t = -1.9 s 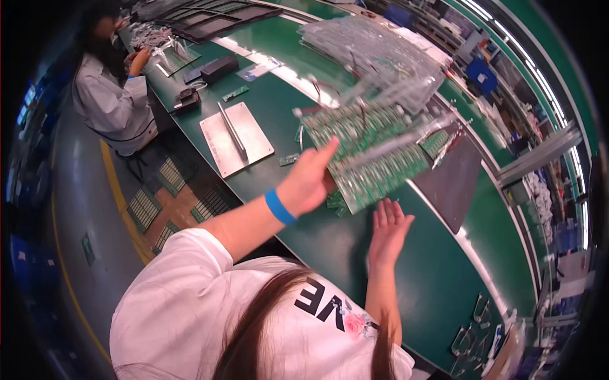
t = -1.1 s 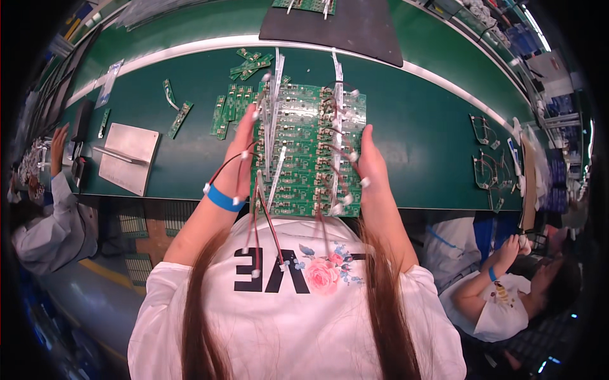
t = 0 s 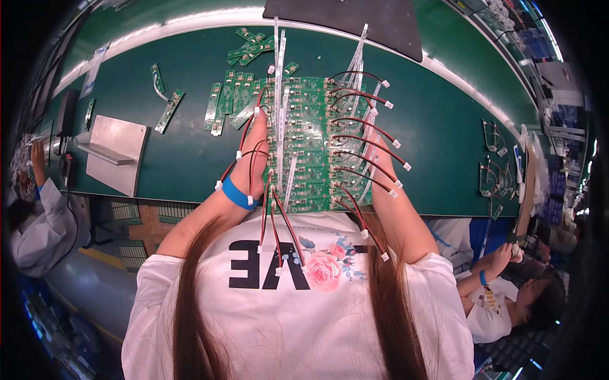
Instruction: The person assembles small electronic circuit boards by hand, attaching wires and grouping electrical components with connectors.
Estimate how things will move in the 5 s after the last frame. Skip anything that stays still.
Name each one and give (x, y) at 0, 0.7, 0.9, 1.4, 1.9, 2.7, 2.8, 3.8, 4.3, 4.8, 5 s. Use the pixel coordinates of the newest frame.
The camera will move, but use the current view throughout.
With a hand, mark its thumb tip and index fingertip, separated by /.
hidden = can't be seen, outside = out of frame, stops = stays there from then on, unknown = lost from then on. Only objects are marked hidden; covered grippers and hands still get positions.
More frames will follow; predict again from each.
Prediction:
green circuit board panel with wires: (298, 144) (226, 111) (180, 128) (210, 132) (311, 93) (272, 120) (272, 119) (278, 115) (268, 118) (269, 116) (282, 123)
second green circuit board panel with wires: (348, 147) (353, 93) (294, 65) (243, 65) stops
small wired circuit board 2: hidden hidden hidden hidden hidden hidden hidden hidden (320, 126) (370, 61) (370, 61)
left hand: (261, 107)/(297, 112) (181, 91)/(222, 78) (133, 114)/(175, 93) (148, 93)/(205, 92) (283, 117)/(303, 101) (300, 148)/(315, 145) (299, 147)/(315, 145) (310, 146)/(313, 137) (288, 144)/(300, 136) (324, 151)/(320, 136) (330, 151)/(330, 131)
right hand: (372, 111)/(338, 121) (386, 80)/(360, 71) (334, 47)/(306, 42) (324, 53)/(320, 59) (395, 129)/(377, 130) (335, 147)/(325, 147) (336, 146)/(325, 146) (329, 143)/(325, 149) (325, 127)/(318, 138) (377, 97)/(380, 85) (340, 142)/(329, 133)

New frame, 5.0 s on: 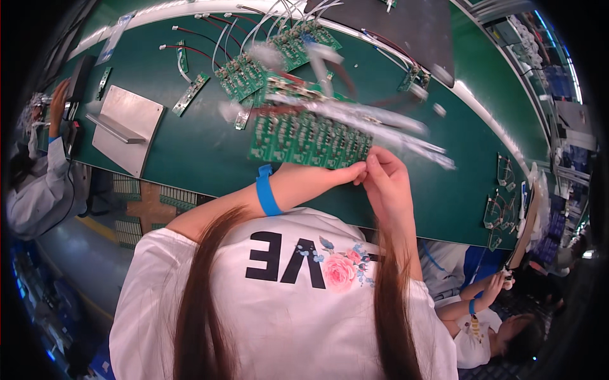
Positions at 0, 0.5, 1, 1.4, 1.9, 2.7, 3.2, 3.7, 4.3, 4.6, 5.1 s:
green circuit board panel with wires: (312, 128) (304, 127) (307, 128) (304, 116) (317, 124) (308, 121) (328, 127) (317, 146) (321, 137) (333, 140) (323, 130)
left hand: (358, 166)/(360, 146) (343, 162)/(342, 159) (321, 153)/(332, 158) (344, 149)/(342, 140) (340, 155)/(340, 154) (330, 147)/(338, 144) (334, 158)/(337, 141) (320, 166)/(330, 162) (343, 169)/(342, 158) (340, 165)/(341, 154) (333, 153)/(336, 152)
right hand: (369, 160)/(358, 148) (359, 159)/(353, 163) (352, 156)/(342, 162) (385, 119)/(381, 118) (364, 149)/(357, 148) (383, 107)/(373, 112) (358, 156)/(352, 155) (350, 165)/(338, 164) (355, 152)/(347, 150) (352, 161)/(351, 171) (374, 102)/(379, 106)

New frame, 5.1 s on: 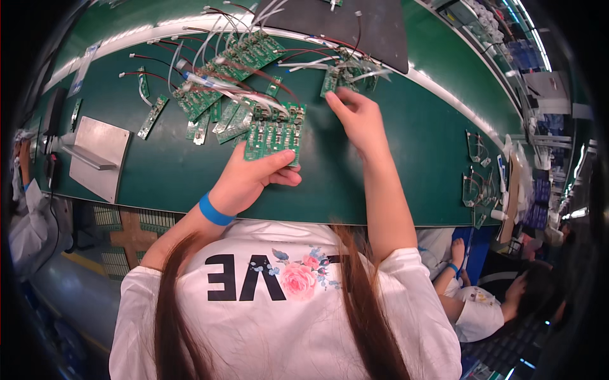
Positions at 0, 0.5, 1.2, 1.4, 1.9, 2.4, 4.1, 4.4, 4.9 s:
green circuit board panel with wires: (276, 131) (300, 143) (294, 144) (290, 140) (302, 163) (301, 171) hidden hidden hidden
small wired circuit board 6: hidden hidden (319, 98) (325, 85) (325, 85) (325, 85) hidden hidden hidden
left hand: (287, 152)/(292, 151) (295, 166)/(302, 147) (296, 163)/(308, 151) (286, 160)/(294, 144) (299, 187)/(304, 171) (296, 192)/(304, 179) (190, 119)/(180, 101) (176, 108)/(180, 99) (202, 76)/(203, 71)
right hand: (327, 99)/(334, 102) (308, 160)/(309, 164) (323, 106)/(314, 114) (322, 138)/(323, 134) (314, 174)/(308, 177) (316, 183)/(304, 185) unknown

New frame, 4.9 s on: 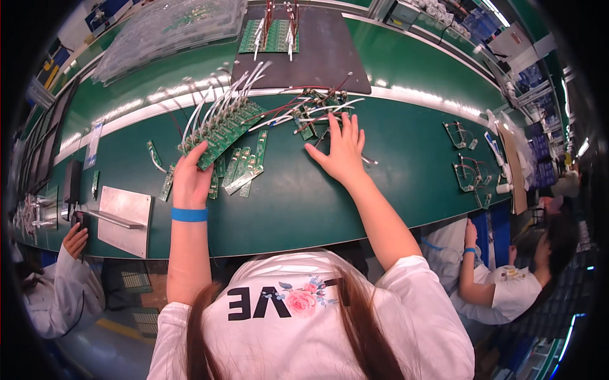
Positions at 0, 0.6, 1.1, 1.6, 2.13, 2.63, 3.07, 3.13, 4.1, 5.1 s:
second green circuit board panel with wires: (223, 131) (263, 175) (269, 173) (249, 193) (250, 190) (251, 175) (256, 179) (254, 180) (256, 181) (267, 165)
left hand: (201, 144)/(200, 139) (201, 180)/(209, 163) (232, 198)/(254, 174) (289, 218)/(298, 208) (283, 207)/(295, 195) (306, 187)/(308, 178) (303, 201)/(306, 191) (299, 202)/(302, 191) (300, 186)/(306, 180) (304, 181)/(302, 171)
right hand: (310, 147)/(335, 115) (340, 167)/(325, 165) (329, 191)/(321, 190) (300, 206)/(298, 208) (308, 189)/(300, 192) (326, 172)/(323, 170) (308, 188)/(305, 179) (307, 190)/(303, 179) (310, 181)/(303, 179) (345, 126)/(345, 124)

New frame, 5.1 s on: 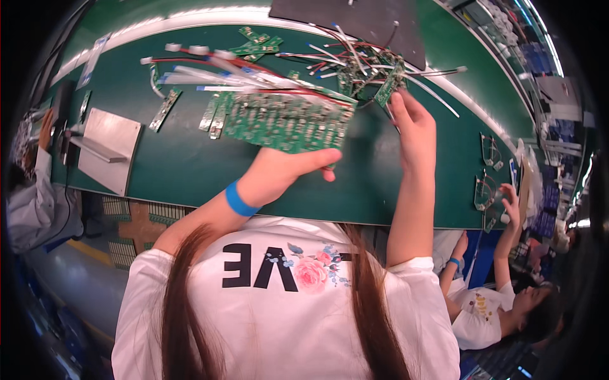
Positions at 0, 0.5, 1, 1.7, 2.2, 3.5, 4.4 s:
second green circuit board panel with wires: (290, 119) (315, 118) (295, 123) (301, 123) (288, 118) (302, 117) (289, 140)
left hand: (331, 151)/(331, 137) (343, 165)/(342, 161) (317, 157)/(325, 148) (314, 157)/(322, 140) (304, 140)/(311, 142) (318, 142)/(320, 134) (302, 159)/(303, 132)
right hand: (394, 101)/(392, 97) (357, 157)/(352, 150) (365, 141)/(351, 142) (335, 153)/(328, 152) (375, 86)/(373, 85) (390, 86)/(395, 84) (326, 153)/(321, 154)

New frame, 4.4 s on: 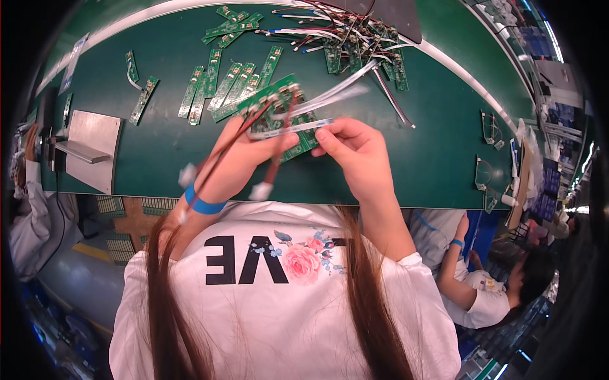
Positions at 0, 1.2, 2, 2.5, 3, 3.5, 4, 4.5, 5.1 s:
second green circuit board panel with wires: (279, 119) (298, 115) (294, 150) (299, 161) (306, 178) (345, 65) hidden hidden hidden
narrow green circuit board without wires: (238, 106) (238, 106) (238, 106) (238, 106) (238, 106) (242, 104) (246, 101) (251, 93) (309, 197)
left hand: (294, 139)/(294, 109) (308, 142)/(313, 99) (304, 174)/(316, 162) (306, 186)/(319, 171) (310, 200)/(325, 182) (350, 88)/(342, 88) (247, 103)/(243, 80) (247, 82)/(253, 79) (269, 217)/(279, 171)
right hand: (321, 131)/(316, 132) (316, 135)/(311, 134) (318, 162)/(315, 173) (324, 177)/(312, 180) (339, 190)/(329, 202) (392, 43)/(386, 54) (300, 118)/(302, 93) (285, 100)/(296, 69) (322, 197)/(310, 192)

